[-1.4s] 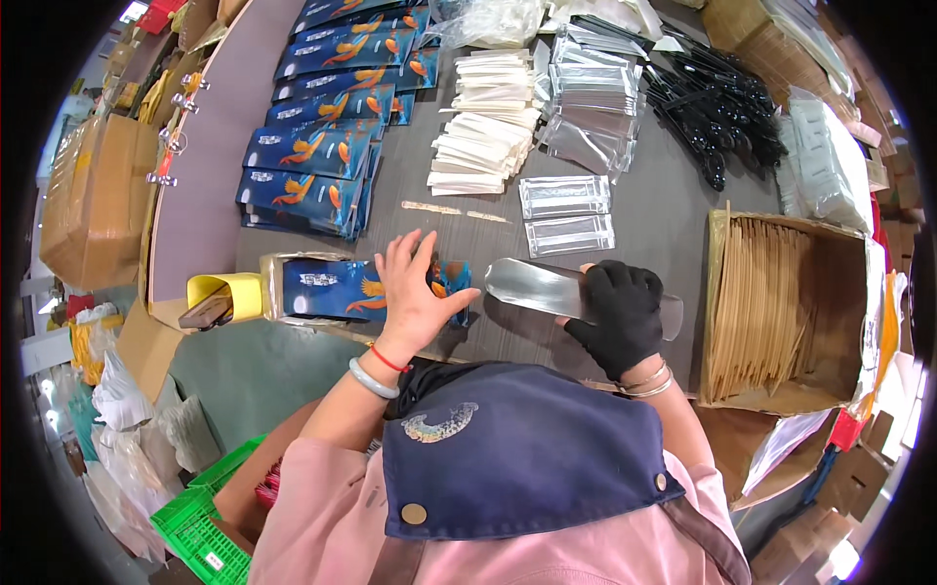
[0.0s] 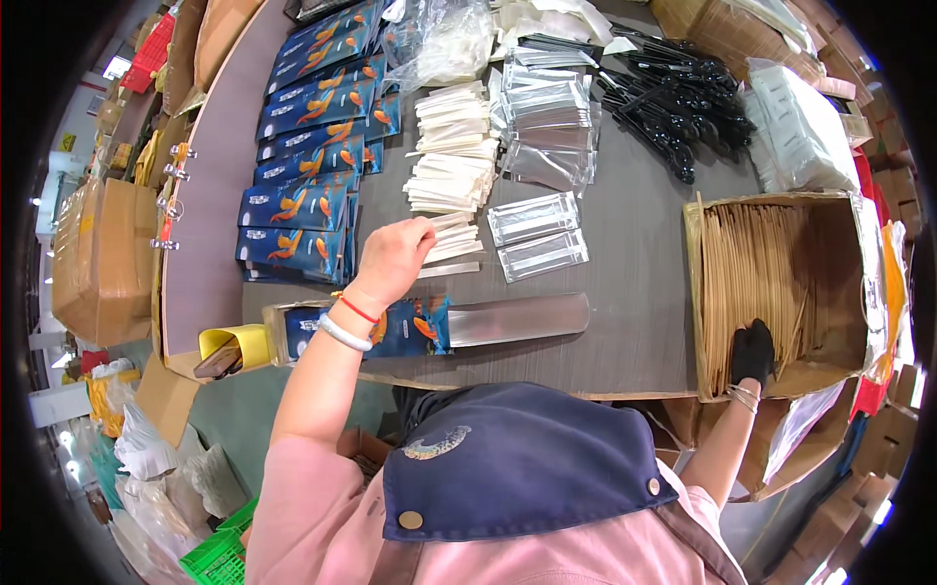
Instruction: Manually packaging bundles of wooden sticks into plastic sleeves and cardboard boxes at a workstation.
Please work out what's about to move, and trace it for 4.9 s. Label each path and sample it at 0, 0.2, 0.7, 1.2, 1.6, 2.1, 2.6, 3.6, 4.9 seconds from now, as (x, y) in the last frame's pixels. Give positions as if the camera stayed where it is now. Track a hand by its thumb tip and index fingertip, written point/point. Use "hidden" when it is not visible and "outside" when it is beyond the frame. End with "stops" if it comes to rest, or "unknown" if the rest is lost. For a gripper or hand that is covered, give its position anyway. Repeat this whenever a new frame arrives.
metal loading scoop: (501, 320) (501, 320) (501, 320) (501, 320) (501, 320) (520, 312) (547, 313) (516, 319) (516, 319)
blue printed plastic sleeve: (373, 329) (373, 329) (373, 329) (377, 327) (383, 330) (379, 329) (289, 250) stops
pair of wooden chopsticks: hidden hidden hidden (545, 291) (502, 313) hidden hidden hidden hidden
white paper-wrapped toothpick: (447, 224) (487, 238) (494, 281) (502, 324) (494, 327) hidden hidden hidden hidden
white paper-wrapped toothpick: hidden hidden hidden (510, 249) (510, 249) (510, 249) (510, 249) hidden (518, 323)
clear flat plastic packet: (533, 218) (533, 218) (538, 216) (508, 318) (511, 316) hidden hidden hidden hidden
clear flat plastic packet: (543, 256) (543, 256) (543, 256) (543, 256) (543, 256) (543, 256) (543, 256) (543, 256) (514, 321)
left hand: (436, 243)/(434, 242) (475, 241)/(472, 238) (515, 234)/(509, 216) (477, 336)/(477, 307) (480, 351)/(481, 296) (456, 337)/(475, 317) (454, 327)/(411, 276) (522, 257)/(519, 252) (485, 336)/(490, 320)
right hand: (740, 328)/(746, 327) (736, 330)/(741, 330) (754, 338)/(757, 335) (613, 314)/(605, 301) (560, 312)/(555, 300) (540, 335)/(544, 284) (555, 341)/(563, 291) (738, 319)/(752, 316) (734, 326)/(739, 324)

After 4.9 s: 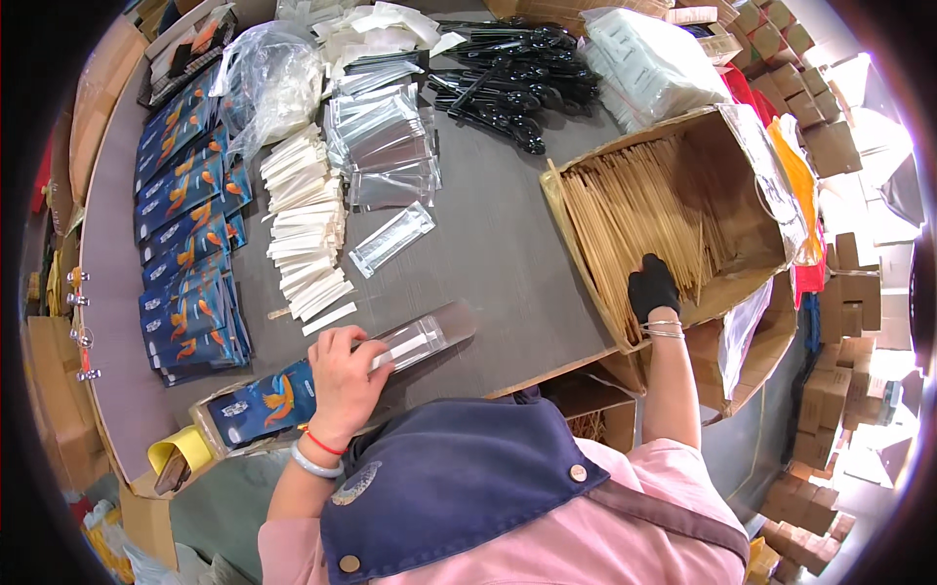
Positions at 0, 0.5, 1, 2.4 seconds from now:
metal loading scoop: (410, 342) (410, 342) (410, 342) (374, 358)
blue printed plastic sleeve: (288, 395) (272, 410) (296, 394) (185, 338)
pair of wooden chopsticks: hidden (482, 277) (418, 323) hidden
white paper-wrapped toothpick: (407, 347) (388, 352) (388, 352) hidden
left hand: (384, 369)/(382, 353) (353, 403)/(332, 356) (388, 385)/(370, 332) (338, 338)/(321, 317)
right hand: (635, 271)/(640, 267) (557, 284)/(550, 273) (462, 307)/(453, 298) (411, 355)/(400, 308)

